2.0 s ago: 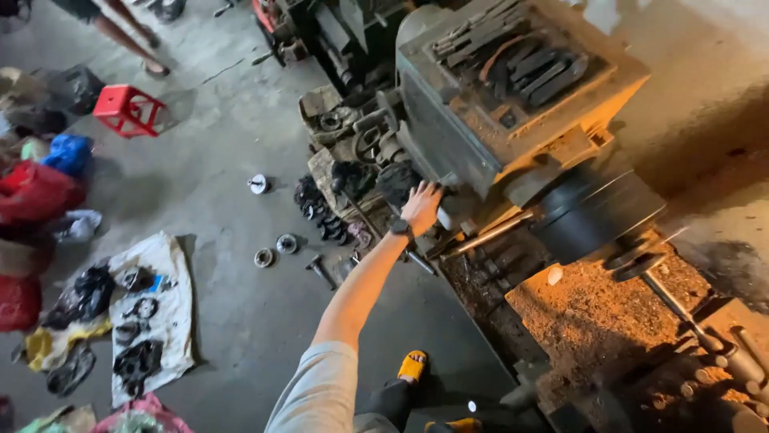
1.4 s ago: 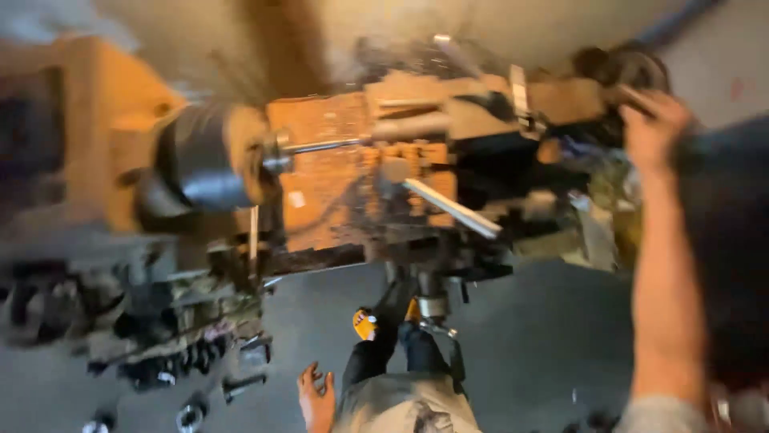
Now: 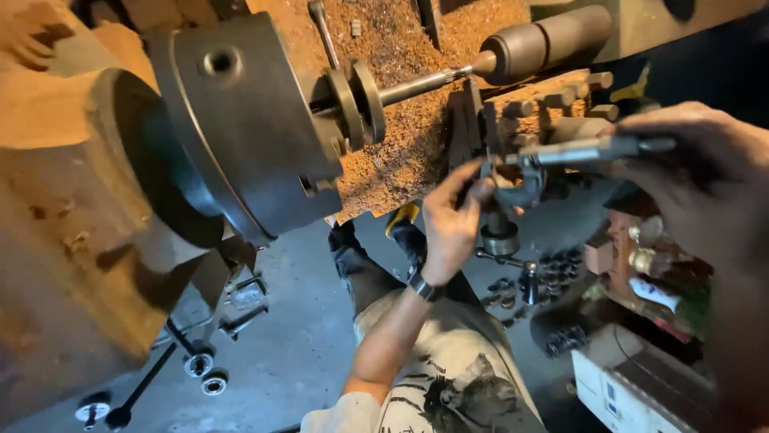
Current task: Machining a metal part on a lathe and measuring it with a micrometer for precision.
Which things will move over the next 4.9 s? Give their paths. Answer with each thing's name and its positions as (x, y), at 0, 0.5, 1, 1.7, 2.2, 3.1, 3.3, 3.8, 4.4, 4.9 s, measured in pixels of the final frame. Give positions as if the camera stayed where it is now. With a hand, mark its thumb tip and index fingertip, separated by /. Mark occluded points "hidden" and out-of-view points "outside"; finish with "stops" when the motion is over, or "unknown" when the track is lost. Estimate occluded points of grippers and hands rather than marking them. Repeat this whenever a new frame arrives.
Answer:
micrometer: (559, 160) (517, 89) (518, 75) (519, 72) (520, 70) (513, 123) (547, 256) (723, 273) outside outside
short black switch lever: (173, 327) (173, 327) (173, 327) (173, 327) (173, 327) (173, 327) (173, 327) (173, 327) (193, 332) (153, 339)
left hand: (490, 183)/(491, 159) (480, 128)/(453, 88) (481, 116)/(470, 93) (476, 114)/(470, 96) (476, 110)/(465, 89) (467, 161)/(446, 119) (502, 256)/(507, 232) outside (260, 361)/(224, 389) (210, 341)/(202, 349)
right hand: (614, 163)/(631, 130) (515, 85)/(535, 64) (512, 74)/(541, 51) (527, 72)/(549, 52) (516, 66)/(527, 44) (521, 127)/(525, 113) (641, 279)/(615, 255) (736, 304)/(760, 297) outside outside

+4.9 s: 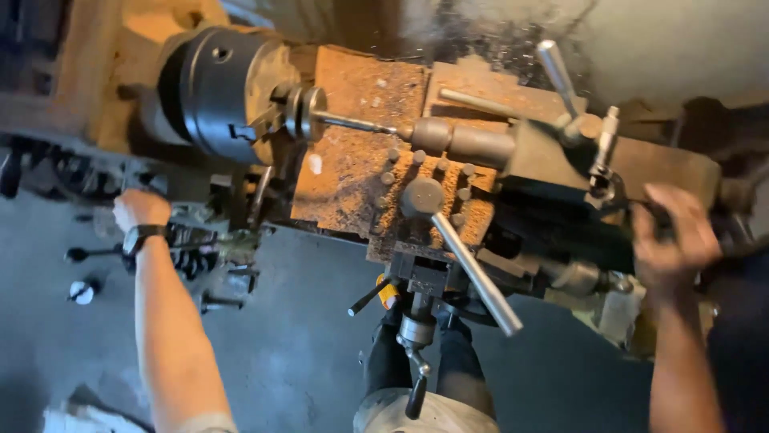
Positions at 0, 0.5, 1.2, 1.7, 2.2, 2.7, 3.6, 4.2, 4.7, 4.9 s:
black carriage handwheel: (471, 313) (485, 309) stops
cross-slide crank with steel dial: (415, 355) (407, 347) (415, 344) (431, 359) stops
short black switch lever: (130, 186) (155, 189) stops
left hand: (150, 201)/(143, 208) (429, 340)/(406, 329) (443, 352)/(422, 332) (488, 329)/(469, 316) (475, 307)/(466, 308) (467, 302)/(460, 308) (467, 298)/(450, 309) (494, 307)/(482, 318) (483, 307)/(475, 318) (480, 305)/(475, 315)
right hand: (633, 211)/(639, 202) (558, 318)/(545, 312) (514, 317)/(507, 304) (511, 326)/(504, 306) (506, 317)/(504, 298) (518, 323)/(512, 311) (509, 325)/(509, 319) (503, 328)/(507, 332) (507, 318)/(510, 322) (504, 318)/(510, 326)

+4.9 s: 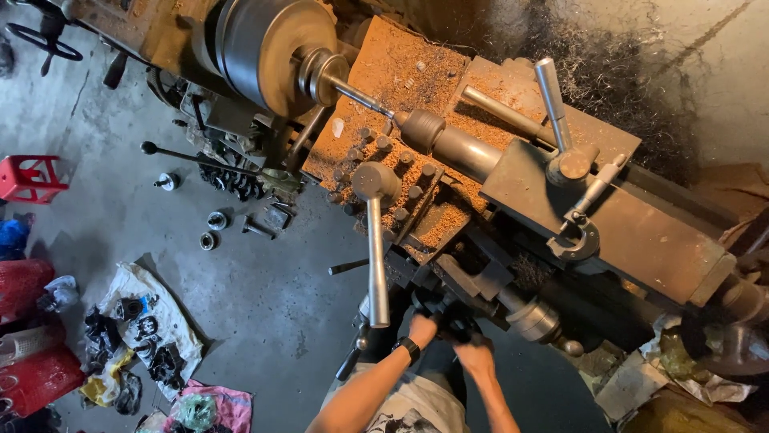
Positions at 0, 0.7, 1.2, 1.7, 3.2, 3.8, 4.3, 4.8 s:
left hand: (441, 313)/(435, 321) (431, 314)/(433, 313) (430, 310)/(429, 310) (429, 303)/(427, 307) (444, 313)/(437, 317) (433, 304)/(433, 306) (433, 296)/(434, 304) (433, 323)/(435, 332)
right hand: (448, 331)/(455, 342) (458, 340)/(469, 339) (465, 341)/(466, 332) (461, 342)/(465, 336) (444, 328)/(451, 330) (440, 329)/(456, 327) (439, 332)/(452, 326) (464, 325)/(469, 323)

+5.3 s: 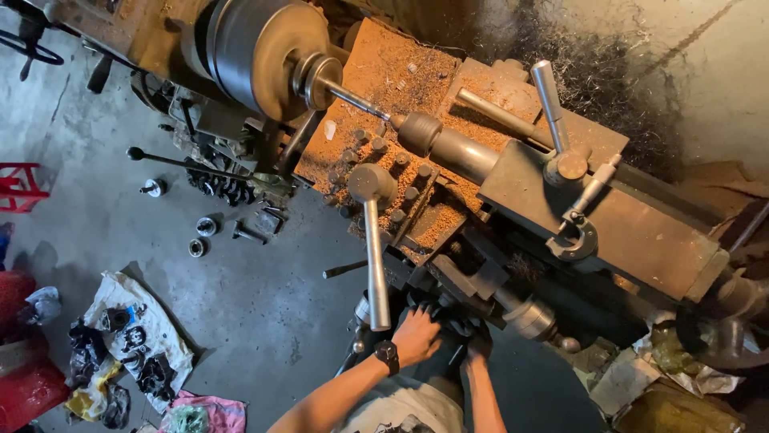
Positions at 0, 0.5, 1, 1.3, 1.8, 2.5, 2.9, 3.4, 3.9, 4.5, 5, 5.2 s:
left hand: (441, 340)/(431, 334) (435, 337)/(417, 332) (439, 338)/(426, 331) (440, 338)/(432, 332) (440, 336)/(435, 339) (452, 333)/(456, 318) (454, 334)/(460, 319) (458, 335)/(457, 324) (447, 342)/(431, 331) (439, 340)/(415, 334) (443, 343)/(423, 335) (448, 343)/(426, 337)

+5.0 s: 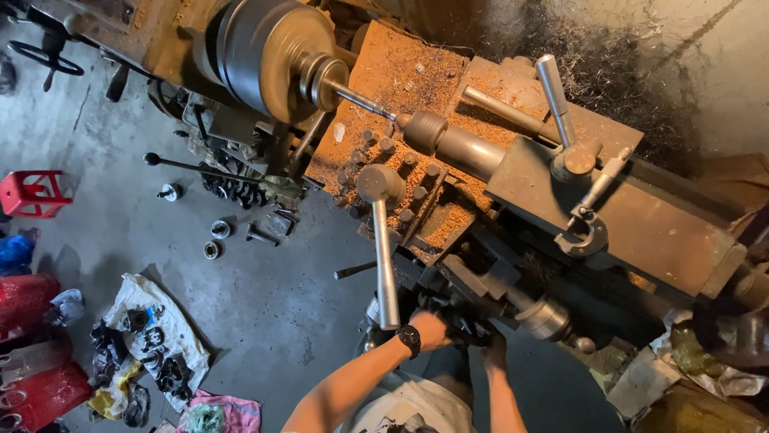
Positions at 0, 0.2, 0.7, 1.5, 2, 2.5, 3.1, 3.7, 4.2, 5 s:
left hand: (453, 343)/(433, 335) (458, 343)/(436, 337) (465, 342)/(444, 342) (475, 335)/(469, 319) (469, 336)/(468, 327) (473, 342)/(473, 332) (472, 339)/(471, 331) (455, 340)/(453, 342) (291, 300)/(292, 298) (205, 146)/(196, 126)

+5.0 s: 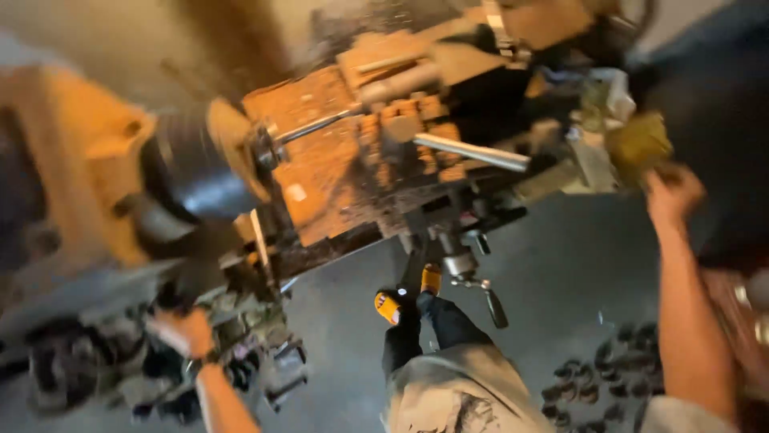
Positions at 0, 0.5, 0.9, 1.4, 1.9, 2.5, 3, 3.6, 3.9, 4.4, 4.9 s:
micrometer: (501, 30) (500, 29) (528, 27) (399, 172) (329, 155) (328, 114) (341, 107) stops
short black switch lever: (168, 307) (152, 293) (133, 277) (92, 242) hidden hidden hidden hidden hidden hidden hidden
left hand: (195, 309)/(170, 302) (287, 343)/(270, 345) (394, 275)/(390, 287) (332, 196)/(345, 171) (301, 170)/(302, 157) (319, 135)/(320, 123) (330, 131)/(338, 139) (324, 127)/(333, 134) stops
right hand: (649, 175)/(654, 171) (518, 42)/(521, 21) (524, 51)/(528, 40) (371, 189)/(380, 174) (326, 153)/(321, 123) (312, 106)/(309, 94) (327, 100)/(328, 85) (345, 105)/(349, 90) (340, 106)/(338, 85) (330, 105)/(332, 84) (332, 105)/(342, 82)

